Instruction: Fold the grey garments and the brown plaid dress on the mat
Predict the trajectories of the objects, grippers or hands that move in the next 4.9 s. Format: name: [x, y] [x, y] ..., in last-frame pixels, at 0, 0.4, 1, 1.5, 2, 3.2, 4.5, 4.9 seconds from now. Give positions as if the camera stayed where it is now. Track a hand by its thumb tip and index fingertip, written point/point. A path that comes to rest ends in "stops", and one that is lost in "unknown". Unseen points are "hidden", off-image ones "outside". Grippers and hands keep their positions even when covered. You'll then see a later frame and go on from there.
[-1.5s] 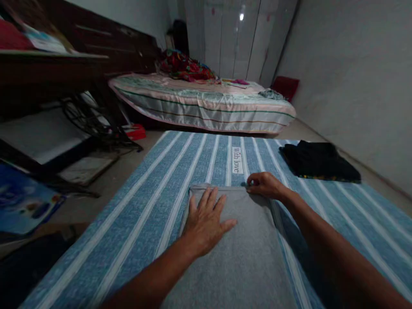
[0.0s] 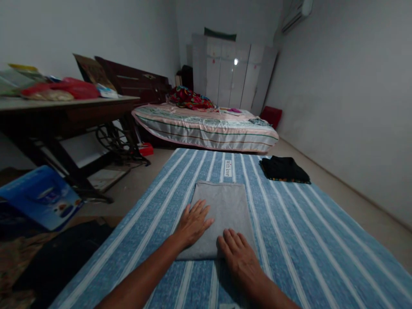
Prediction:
grey garment with a small yellow emblem: [219, 216] [220, 216] [218, 209] [220, 199] [220, 195] stops
left hand: [211, 220]/[210, 208] [219, 224]/[221, 211] [240, 222]/[250, 221] [205, 183]/[214, 197] [206, 189]/[207, 189] [200, 190]/[198, 185] [198, 196]/[195, 188] [198, 197]/[196, 189]
right hand: [228, 252]/[218, 238] [234, 249]/[225, 236] [236, 248]/[226, 242] [228, 193]/[233, 196] [234, 185]/[235, 185] [247, 210]/[247, 214] [245, 210]/[246, 211] [242, 207]/[248, 210]

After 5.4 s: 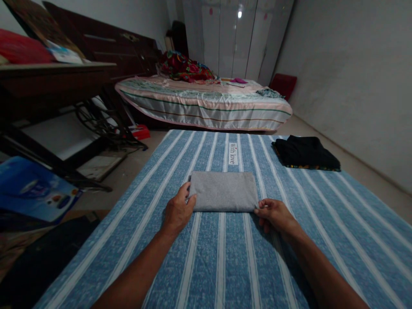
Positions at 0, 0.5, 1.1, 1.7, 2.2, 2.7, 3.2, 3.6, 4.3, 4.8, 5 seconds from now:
grey garment with a small yellow emblem: [223, 191] [225, 191] [222, 188] [222, 187] stops
left hand: [194, 195]/[191, 184] [194, 194]/[191, 182] [222, 202]/[225, 193] [240, 209]/[238, 189] [234, 215]/[236, 188] [237, 200]/[236, 187] [235, 191]/[237, 185] [235, 204]/[236, 186] [234, 208]/[238, 187] [235, 209]/[237, 186] [236, 211]/[236, 186]
right hand: [253, 210]/[259, 211] [257, 208]/[263, 211] [252, 208]/[261, 211] [254, 202]/[261, 208] [255, 199]/[259, 206] [251, 186]/[252, 189] [246, 193]/[243, 186] [246, 188]/[248, 183] [241, 195]/[240, 186] [238, 198]/[236, 186] [238, 200]/[233, 185]

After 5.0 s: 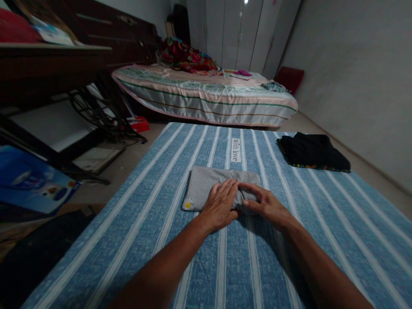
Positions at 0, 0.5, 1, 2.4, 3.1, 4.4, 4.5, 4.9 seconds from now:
grey garment with a small yellow emblem: [221, 185] [222, 185] [223, 186] [223, 185] [224, 186] [225, 189] [225, 188] [225, 199]
left hand: [238, 212]/[238, 185] [238, 214]/[238, 186] [241, 216]/[239, 186] [242, 214]/[239, 184] [246, 214]/[240, 186] [204, 210]/[213, 193] [194, 209]/[209, 192] [191, 215]/[203, 210]
right hand: [242, 202]/[237, 185] [240, 208]/[236, 183] [242, 204]/[235, 183] [244, 199]/[237, 185] [258, 195]/[254, 183] [253, 205]/[242, 194] [255, 204]/[242, 194] [266, 214]/[248, 206]

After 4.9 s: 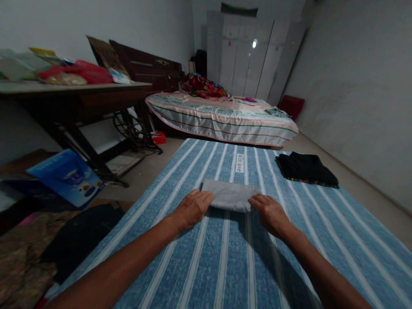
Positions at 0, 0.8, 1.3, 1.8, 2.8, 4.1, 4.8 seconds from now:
grey garment with a small yellow emblem: [230, 196] [234, 215] [234, 215] [235, 216] [235, 216] [233, 214] [234, 212]
left hand: [205, 204]/[213, 203] [216, 232]/[218, 228] [215, 238]/[220, 228] [216, 235]/[221, 233] [214, 237]/[220, 231] [221, 243]/[224, 230] [224, 241]/[228, 223]
right hand: [261, 209]/[248, 203] [257, 247]/[244, 233] [256, 246]/[245, 233] [256, 245]/[245, 232] [253, 245]/[245, 232] [245, 240]/[241, 225] [244, 238]/[241, 221]

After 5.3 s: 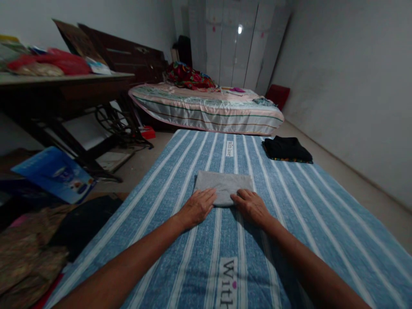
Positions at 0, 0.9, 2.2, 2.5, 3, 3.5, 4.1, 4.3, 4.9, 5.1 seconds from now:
grey garment with a small yellow emblem: [223, 188] [222, 187] [224, 182] [223, 179] [222, 180] [222, 180] [221, 180] [223, 184] [224, 187] [224, 187]
left hand: [211, 206]/[218, 197] [227, 208]/[233, 199] [234, 182]/[228, 187] [230, 177]/[226, 182] [232, 178]/[226, 182] [233, 180]/[227, 182] [235, 183]/[229, 188] [235, 195]/[232, 196] [232, 208]/[237, 199] [225, 196]/[228, 188]
right hand: [236, 203]/[231, 198] [237, 203]/[232, 199] [244, 187]/[247, 171] [241, 188]/[246, 173] [236, 180]/[240, 174] [241, 185]/[244, 177] [245, 180]/[238, 184] [253, 175]/[241, 181] [246, 184]/[248, 181] [247, 185]/[252, 177]

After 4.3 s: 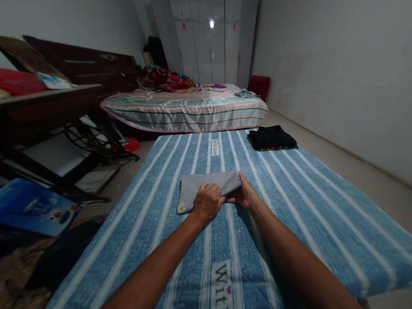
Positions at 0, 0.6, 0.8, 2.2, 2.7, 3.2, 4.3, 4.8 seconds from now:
grey garment with a small yellow emblem: [210, 187] [212, 189] [212, 190] [212, 193] [212, 192] [212, 192] [214, 222] [214, 223]
left hand: [224, 196]/[221, 198] [222, 211]/[226, 200] [213, 200]/[216, 191] [193, 181]/[192, 177] [190, 179]/[189, 179] [192, 181]/[191, 182] unknown
right hand: [239, 173]/[229, 181] [234, 182]/[237, 179] [235, 184]/[240, 174] [235, 177]/[234, 173] [234, 172]/[232, 173] [235, 173]/[232, 175] [252, 241]/[248, 241] [238, 177]/[238, 179]

